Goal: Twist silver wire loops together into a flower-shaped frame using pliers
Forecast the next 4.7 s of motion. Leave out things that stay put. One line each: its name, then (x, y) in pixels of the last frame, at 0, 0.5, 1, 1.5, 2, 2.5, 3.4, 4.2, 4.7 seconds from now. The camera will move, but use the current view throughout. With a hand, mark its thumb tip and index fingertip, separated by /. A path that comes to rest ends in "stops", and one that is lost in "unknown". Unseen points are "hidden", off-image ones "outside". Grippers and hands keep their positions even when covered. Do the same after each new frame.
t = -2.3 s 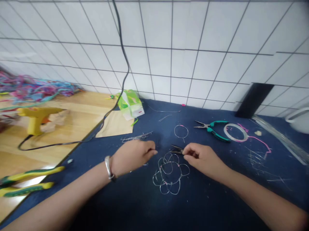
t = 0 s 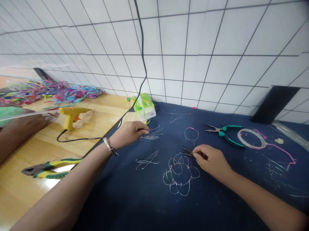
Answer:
silver wire flower frame: (180, 174) (180, 174) (180, 174) (180, 174) (179, 175) (180, 174) (184, 182) stops
short silver wire piece: (152, 130) (186, 153) (187, 155) (191, 158) (191, 158) (189, 174) (190, 165) (195, 174) (196, 173)
left hand: (148, 131)/(150, 131) (182, 154)/(186, 156) (176, 151)/(176, 154) (176, 156)/(174, 158) (176, 156)/(175, 158) (177, 156)/(176, 158) (185, 167)/(186, 171) (183, 166)/(185, 169) (186, 167)/(184, 169)
right hand: (198, 154)/(194, 155) (194, 155)/(188, 153) (200, 148)/(199, 154) (201, 147)/(202, 154) (200, 148)/(201, 155) (194, 158)/(194, 167) (196, 157)/(195, 162) (208, 171)/(207, 175) (210, 181)/(203, 179)

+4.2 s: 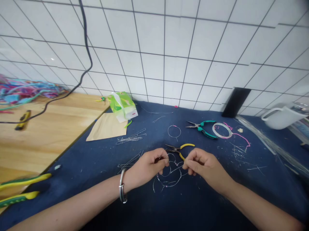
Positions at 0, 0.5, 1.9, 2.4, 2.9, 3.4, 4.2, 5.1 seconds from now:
silver wire flower frame: (169, 173) (168, 174) (165, 175) (165, 175) (162, 174) (163, 175) (162, 178) (159, 183)
small yellow-handled needle-nose pliers: (180, 150) (180, 150) (179, 150) (186, 153) (184, 159) (184, 161) (183, 164) (181, 169)
short silver wire piece: (178, 167) (178, 166) (181, 170) (181, 170) (179, 171) (179, 164) (175, 163) (175, 176)
left hand: (167, 162)/(168, 164) (170, 162)/(167, 164) (168, 163)/(169, 166) (168, 163)/(169, 167) (165, 163)/(168, 166) (165, 164)/(169, 167) (168, 167)/(169, 172) (164, 172)/(165, 178)
right hand: (188, 162)/(187, 165) (190, 170)/(184, 170) (187, 160)/(182, 147) (190, 159)/(188, 153) (193, 165)/(186, 156) (191, 167)/(184, 157) (190, 171)/(183, 161) (189, 173)/(182, 165)

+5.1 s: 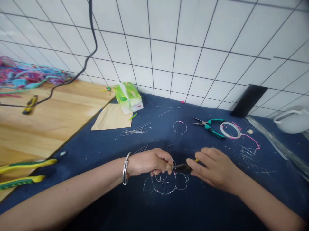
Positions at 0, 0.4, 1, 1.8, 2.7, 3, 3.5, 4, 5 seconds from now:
silver wire flower frame: (165, 179) (163, 181) (164, 179) (168, 169) (167, 168) (166, 167) (162, 174) (159, 177) (161, 172)
small yellow-handled needle-nose pliers: (188, 167) (187, 170) (188, 167) (190, 163) (190, 160) (189, 161) (187, 165) (187, 167) (192, 162)
short silver wire piece: (182, 173) (179, 169) (180, 178) (178, 151) (179, 147) (184, 151) (180, 164) (184, 175) (184, 170)
left hand: (171, 169)/(171, 174) (170, 171)/(170, 175) (169, 168)/(171, 174) (170, 158)/(173, 164) (171, 155)/(173, 159) (171, 156)/(173, 160) (169, 165)/(171, 169) (168, 168)/(169, 172) (168, 162)/(171, 166)
right hand: (196, 172)/(189, 163) (196, 171)/(188, 165) (195, 171)/(188, 162) (193, 172)/(189, 159) (192, 168)/(189, 156) (192, 168)/(188, 157) (193, 169)/(188, 159) (194, 171)/(187, 161) (198, 167)/(191, 157)

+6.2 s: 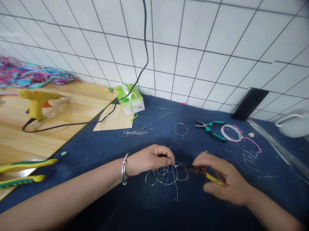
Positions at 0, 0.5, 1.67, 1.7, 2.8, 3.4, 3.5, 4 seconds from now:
small yellow-handled needle-nose pliers: (202, 171) (194, 163) (190, 163) stops
short silver wire piece: (176, 184) (180, 176) (184, 171) (184, 171) (183, 171) (179, 164) (179, 164) (178, 153)
left hand: (173, 161)/(175, 166) (172, 158)/(173, 161) (171, 158)/(173, 162) (171, 158)/(173, 162) (173, 156)/(174, 159) (173, 156)/(174, 158) (173, 156)/(174, 158) (172, 159)/(173, 162)
right hand: (203, 188)/(193, 169) (200, 172)/(193, 160) (196, 171)/(191, 160) (196, 171)/(191, 160) (197, 171)/(191, 159) (196, 171)/(191, 159) (196, 171)/(191, 159) (198, 169)/(190, 160)

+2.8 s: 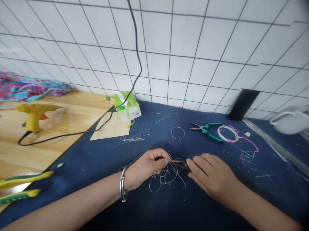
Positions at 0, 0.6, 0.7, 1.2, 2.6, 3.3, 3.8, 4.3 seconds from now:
silver wire flower frame: (166, 175) (165, 175) (166, 175) (164, 176) (163, 170) (161, 181) (160, 183) (159, 185)
small yellow-handled needle-nose pliers: (187, 166) (186, 165) (186, 165) (185, 166) (195, 159) (187, 172) (185, 170) (184, 174)
short silver wire piece: (180, 176) (175, 168) (175, 168) (174, 157) (179, 163) (182, 177) (178, 172) (178, 176)
left hand: (169, 160)/(170, 164) (169, 160)/(170, 163) (169, 161)/(170, 163) (168, 163)/(169, 166) (166, 157)/(168, 160) (168, 170)/(170, 174) (167, 171)/(170, 175) (166, 173)/(168, 180)
right hand: (194, 174)/(187, 162) (193, 175)/(187, 162) (193, 174)/(187, 163) (195, 173)/(187, 164) (196, 167)/(194, 155) (192, 175)/(186, 166) (193, 175)/(185, 168) (193, 176)/(185, 171)

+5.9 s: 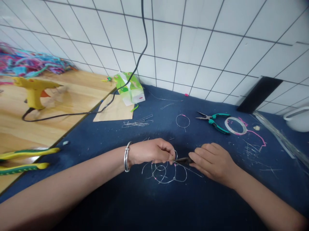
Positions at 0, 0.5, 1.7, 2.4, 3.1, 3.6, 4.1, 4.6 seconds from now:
silver wire flower frame: (164, 171) (164, 172) (173, 150) (173, 147) (173, 145) (173, 146) (170, 149) (167, 150)
small yellow-handled needle-nose pliers: (189, 160) (188, 163) (206, 147) (187, 142) (184, 143) (184, 141) (186, 141) (186, 141)
short silver wire piece: (189, 169) (184, 167) (184, 113) (175, 118) hidden hidden hidden hidden
left hand: (173, 159)/(174, 165) (172, 162)/(173, 167) (170, 130)/(173, 132) (168, 133)/(172, 134) (169, 135)/(170, 136) (169, 134)/(171, 138) (170, 135)/(173, 138) (170, 138)/(173, 140)
right hand: (195, 163)/(191, 156) (194, 163)/(189, 158) (202, 165)/(207, 144) (185, 151)/(187, 140) (183, 151)/(184, 142) (184, 150)/(184, 141) (187, 150)/(187, 137) (189, 149)/(187, 138)

